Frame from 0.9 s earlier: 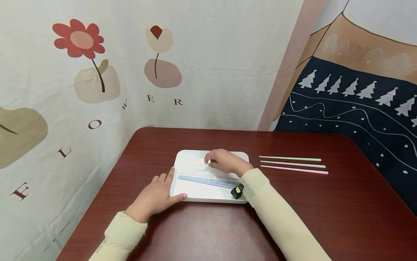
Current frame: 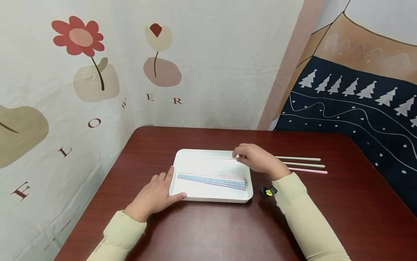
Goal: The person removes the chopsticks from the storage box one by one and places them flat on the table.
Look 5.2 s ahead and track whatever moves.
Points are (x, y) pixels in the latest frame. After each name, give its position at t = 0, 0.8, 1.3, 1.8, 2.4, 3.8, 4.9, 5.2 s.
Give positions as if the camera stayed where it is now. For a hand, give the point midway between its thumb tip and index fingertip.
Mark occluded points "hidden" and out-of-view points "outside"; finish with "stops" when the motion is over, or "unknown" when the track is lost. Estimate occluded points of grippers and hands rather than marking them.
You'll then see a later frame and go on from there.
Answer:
cream chopstick: (237, 159) (285, 166) (296, 173) stops
right hand: (229, 160) (274, 167) (286, 173) (285, 175) (285, 176) (233, 160) (205, 168) (206, 171)

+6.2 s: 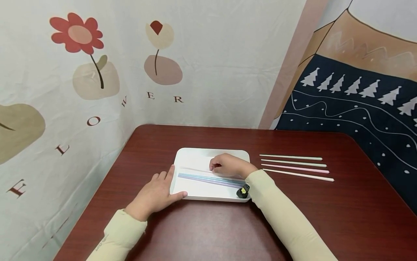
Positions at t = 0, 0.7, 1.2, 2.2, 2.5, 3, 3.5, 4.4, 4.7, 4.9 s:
pink chopstick: (212, 172) (212, 171) (213, 169) (226, 160) (235, 159) (257, 160) (286, 168) (301, 179) stops
right hand: (207, 172) (207, 173) (208, 168) (218, 161) (228, 162) (250, 162) (276, 169) (294, 181) stops

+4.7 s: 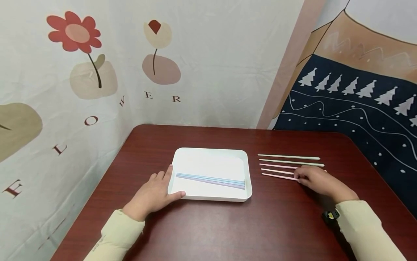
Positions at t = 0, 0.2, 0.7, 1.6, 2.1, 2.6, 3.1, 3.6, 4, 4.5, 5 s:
right hand: (292, 182) (291, 182) (291, 181) (261, 166) (235, 162) (217, 165) (208, 171) (205, 177) (205, 177) (205, 175) (203, 174)

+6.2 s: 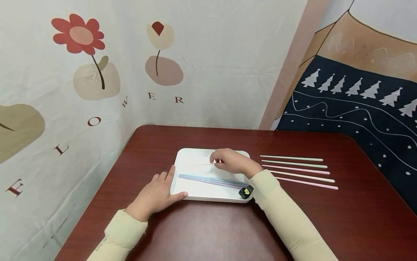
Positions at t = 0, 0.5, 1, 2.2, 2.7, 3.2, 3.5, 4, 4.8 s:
cream chopstick: (216, 164) (224, 158) (242, 160) (298, 178) (303, 186) stops
right hand: (207, 164) (215, 159) (234, 162) (290, 179) (295, 187) (295, 189) (295, 189) (293, 189) (273, 176)

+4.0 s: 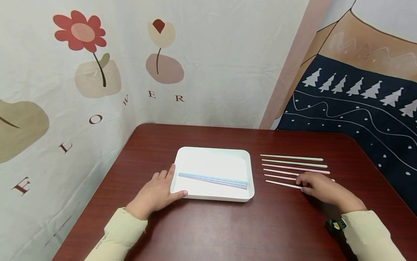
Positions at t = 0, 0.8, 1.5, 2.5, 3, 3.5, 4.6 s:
right hand: (293, 188) (273, 175) (251, 170) (221, 170) (210, 169) (204, 175) (205, 174)

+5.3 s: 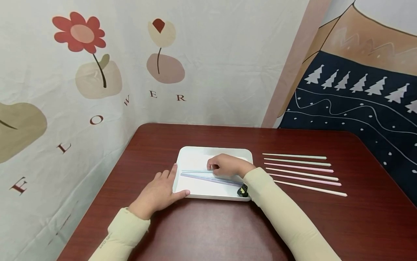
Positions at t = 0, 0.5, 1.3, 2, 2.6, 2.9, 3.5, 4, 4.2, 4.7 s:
light blue chopstick: (214, 171) (214, 166) (221, 156) (254, 158) (292, 171) (304, 180) (311, 192) stops
right hand: (207, 172) (205, 167) (212, 157) (245, 159) (282, 173) (294, 181) (300, 192) stops

